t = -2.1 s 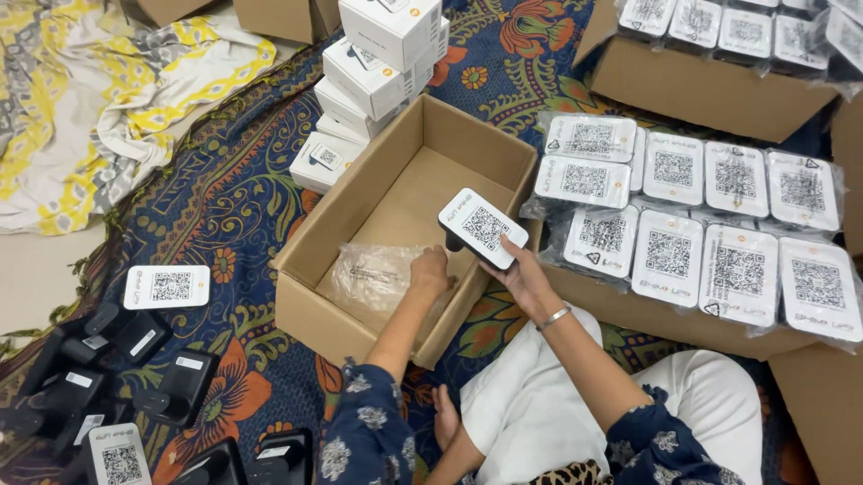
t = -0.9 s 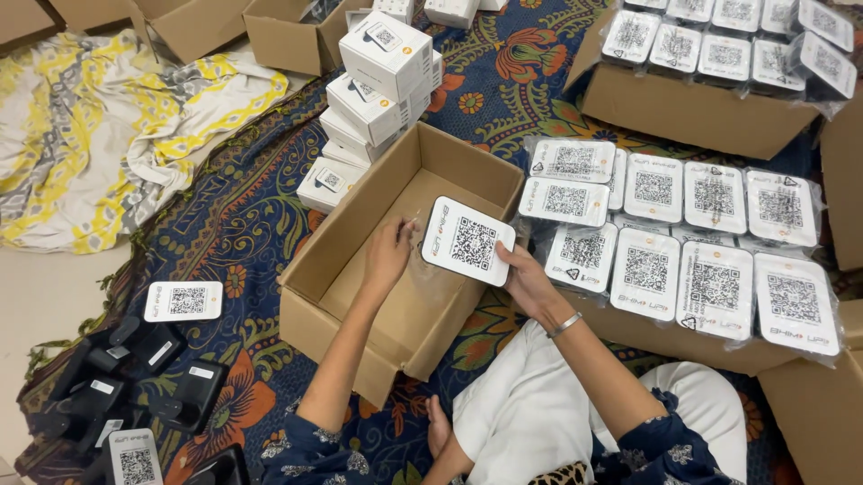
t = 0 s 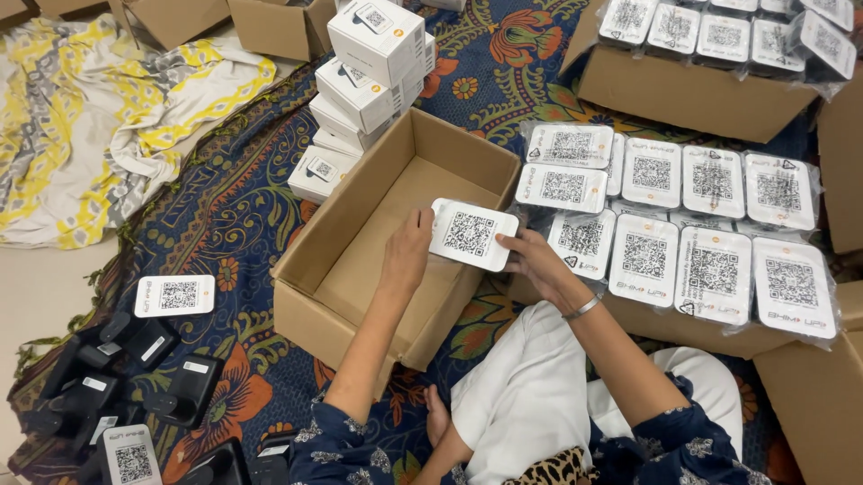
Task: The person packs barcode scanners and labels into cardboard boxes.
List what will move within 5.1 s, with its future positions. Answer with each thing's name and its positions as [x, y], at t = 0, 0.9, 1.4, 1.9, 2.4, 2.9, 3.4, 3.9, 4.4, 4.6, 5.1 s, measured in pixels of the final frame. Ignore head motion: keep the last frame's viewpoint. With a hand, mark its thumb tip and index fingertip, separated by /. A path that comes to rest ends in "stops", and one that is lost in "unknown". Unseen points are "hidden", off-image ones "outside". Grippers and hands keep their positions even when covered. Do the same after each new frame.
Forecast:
QR code display device: [472, 234] [414, 234] [430, 289] [423, 282] [428, 282] [438, 292] [440, 247] [571, 234] [577, 232] stops
clear plastic bag: [442, 249] [421, 232] [437, 267] [430, 257] [434, 252] [440, 272] [443, 239] [571, 230] [579, 229] stops
left hand: [423, 230]/[426, 223] [471, 249]/[478, 226] [418, 241]/[419, 243] [418, 229]/[424, 223] [421, 227]/[406, 221] [436, 251]/[434, 247] [428, 230]/[416, 226] [586, 240]/[576, 220] [591, 242]/[582, 213] [593, 245]/[583, 214] [611, 269]/[615, 240]
right hand: [499, 237]/[489, 235] [448, 233]/[447, 239] [437, 256]/[432, 254] [466, 262]/[460, 255] [460, 241]/[473, 212] [441, 266]/[449, 260] [448, 246]/[458, 256] [605, 253]/[588, 256] [609, 245]/[597, 255] [606, 255]/[631, 255] [619, 283]/[628, 266]

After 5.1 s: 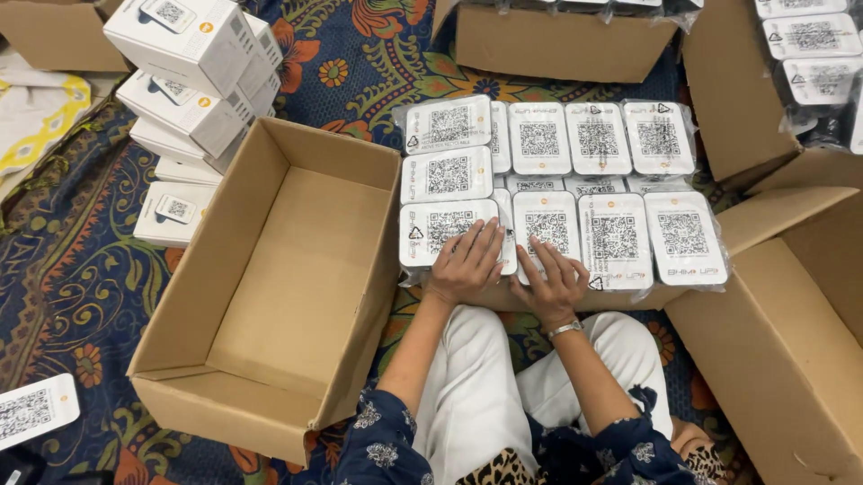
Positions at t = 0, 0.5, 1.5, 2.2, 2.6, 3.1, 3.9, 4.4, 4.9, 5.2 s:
QR code display device: [448, 232] [450, 174] [483, 127] stops
clear plastic bag: [445, 233] [448, 174] [481, 130] stops
open cardboard box: [270, 286] [270, 286] [306, 289] [352, 279] [350, 296] [384, 305] [418, 318] [443, 313] [431, 320] [431, 320]
cardboard box full of bagged devices: [560, 202] [560, 163] [583, 110] [575, 129] stops
open cardboard box: [782, 337] [782, 337] [782, 337] [782, 337] [782, 337] [782, 337] [782, 337] [849, 374] [751, 373] [675, 322]
left hand: [502, 259]/[499, 227] [491, 204]/[494, 175] [421, 230]/[407, 216] [471, 307]/[485, 291] [476, 294]/[489, 276] [487, 351]/[508, 321] [474, 415]/[505, 384] [518, 349]/[525, 347] [638, 356]/[617, 305] [577, 334]/[582, 299]
right hand: [515, 266]/[520, 247] [508, 222]/[513, 205] [529, 166]/[535, 140] [478, 240]/[481, 218] [480, 226]/[485, 208] [496, 267]/[502, 247] [485, 188]/[475, 175] [658, 276]/[740, 244] [648, 428]/[639, 406] [599, 445]/[599, 432]

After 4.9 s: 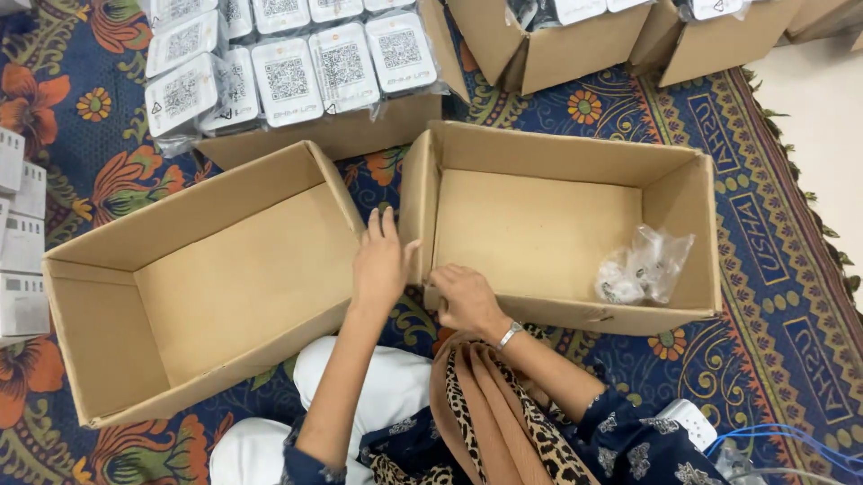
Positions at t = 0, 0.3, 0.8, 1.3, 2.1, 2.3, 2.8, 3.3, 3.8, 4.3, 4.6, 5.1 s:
open cardboard box: [560, 226] [489, 206] [465, 204] [488, 184] stops
clear plastic bag: [661, 259] [661, 259] [561, 154] [397, 189] [118, 327] [99, 331] [66, 354] [16, 433] [28, 476] [103, 309] [229, 323] [169, 282]
QR code display device: outside outside outside outside outside outside outside outside outside outside [145, 309] [239, 283]
left hand: [419, 243]/[386, 206] [378, 246]/[368, 213] [408, 251]/[411, 214] [354, 208]/[337, 185] [75, 342]/[80, 340] [69, 345]/[80, 344] outside outside outside outside [82, 356]/[68, 309] [175, 269]/[202, 244]
right hand: [450, 301]/[436, 285] [413, 330]/[410, 321] [539, 187]/[537, 160] [406, 200]/[422, 188] [246, 235]/[262, 232] [221, 266]/[207, 269] [175, 299]/[152, 283] [99, 373]/[88, 326] [78, 431]/[75, 381] [156, 290]/[168, 256] [226, 240]/[197, 259] [278, 238]/[259, 249]

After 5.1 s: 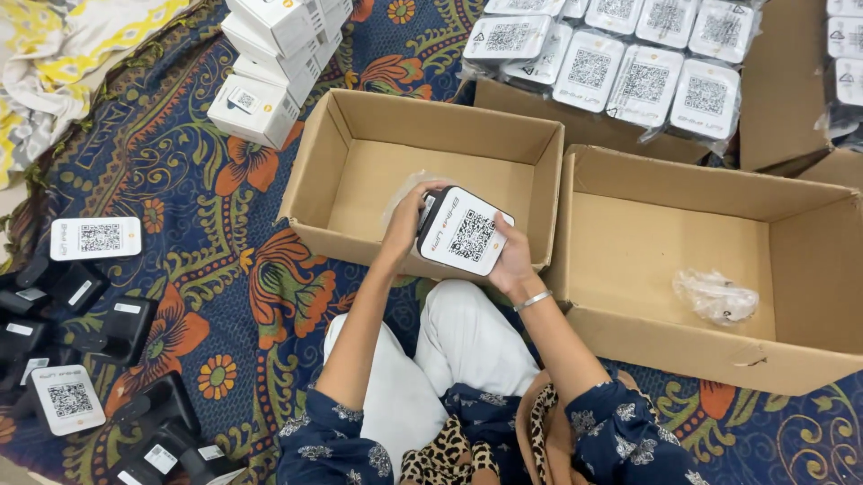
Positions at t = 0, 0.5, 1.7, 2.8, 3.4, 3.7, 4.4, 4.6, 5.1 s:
clear plastic bag: [409, 199] [447, 215] [446, 206] [438, 191] [461, 228] [469, 224] [445, 225] [447, 220] [443, 195]
QR code display device: [461, 230] [502, 232] [488, 219] [432, 196] [452, 217] [450, 216] [438, 213] [442, 215] [438, 191]
left hand: [421, 193]/[445, 184] [452, 226]/[432, 202] [444, 173]/[441, 171] [507, 206]/[509, 196] [431, 246]/[436, 202] [436, 248]/[433, 203] [438, 230]/[445, 234] [425, 220]/[439, 233] [405, 211]/[414, 216]
right hand: [499, 212]/[474, 212] [535, 209]/[507, 214] [510, 216]/[500, 214] [471, 194]/[463, 203] [459, 210]/[450, 215] [502, 165]/[502, 183] [446, 188]/[444, 208] [444, 200]/[446, 207] [446, 224]/[456, 198]

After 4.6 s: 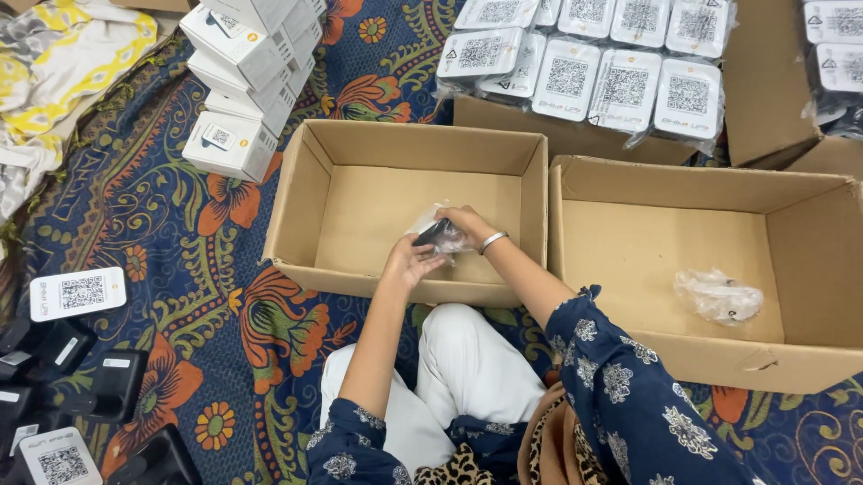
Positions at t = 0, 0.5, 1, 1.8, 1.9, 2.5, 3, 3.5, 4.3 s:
clear plastic bag: [440, 234] [434, 208] [392, 200] [369, 196] stops
QR code display device: [434, 230] [429, 205] [388, 200] [364, 193] stops
clear plastic bag: [719, 296] [719, 296] [719, 296] [719, 296] [719, 296] [770, 337] [613, 231] [467, 242] [494, 294]
left hand: [418, 235]/[433, 246] [396, 226]/[406, 231] [388, 230]/[387, 222] [399, 220]/[396, 203] [423, 213]/[422, 197] [611, 310]/[622, 282] [518, 241]/[509, 226] [419, 248]/[410, 235] [426, 282]/[411, 246]
right hand: [436, 215]/[438, 221] [439, 239]/[448, 210] [402, 235]/[412, 206] [404, 230]/[405, 209] [442, 221]/[436, 199] [699, 330]/[725, 298] [615, 223]/[614, 209] [552, 226]/[561, 215] [516, 272]/[486, 252]

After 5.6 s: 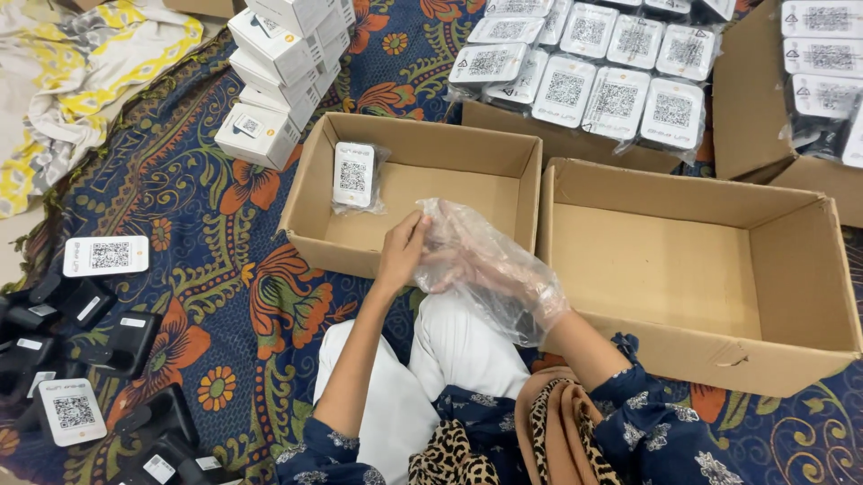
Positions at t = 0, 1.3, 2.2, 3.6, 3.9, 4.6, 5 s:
clear plastic bag: [483, 267] [308, 233] [303, 265] [281, 261] [305, 249] [309, 222] [333, 190]
QR code display device: [155, 415] [155, 415] [181, 345] [367, 211] [369, 208] [355, 213] [406, 187]
left hand: [428, 218]/[429, 228] [234, 217]/[244, 227] [188, 335]/[174, 340] [351, 261]/[341, 247] [323, 241]/[327, 227] [309, 220]/[322, 182] [369, 215]/[385, 171]
right hand: [469, 245]/[443, 205] [362, 230]/[360, 194] [356, 271]/[355, 238] [411, 208]/[397, 223] [416, 203]/[399, 217] [408, 201]/[395, 208] [451, 182]/[442, 193]

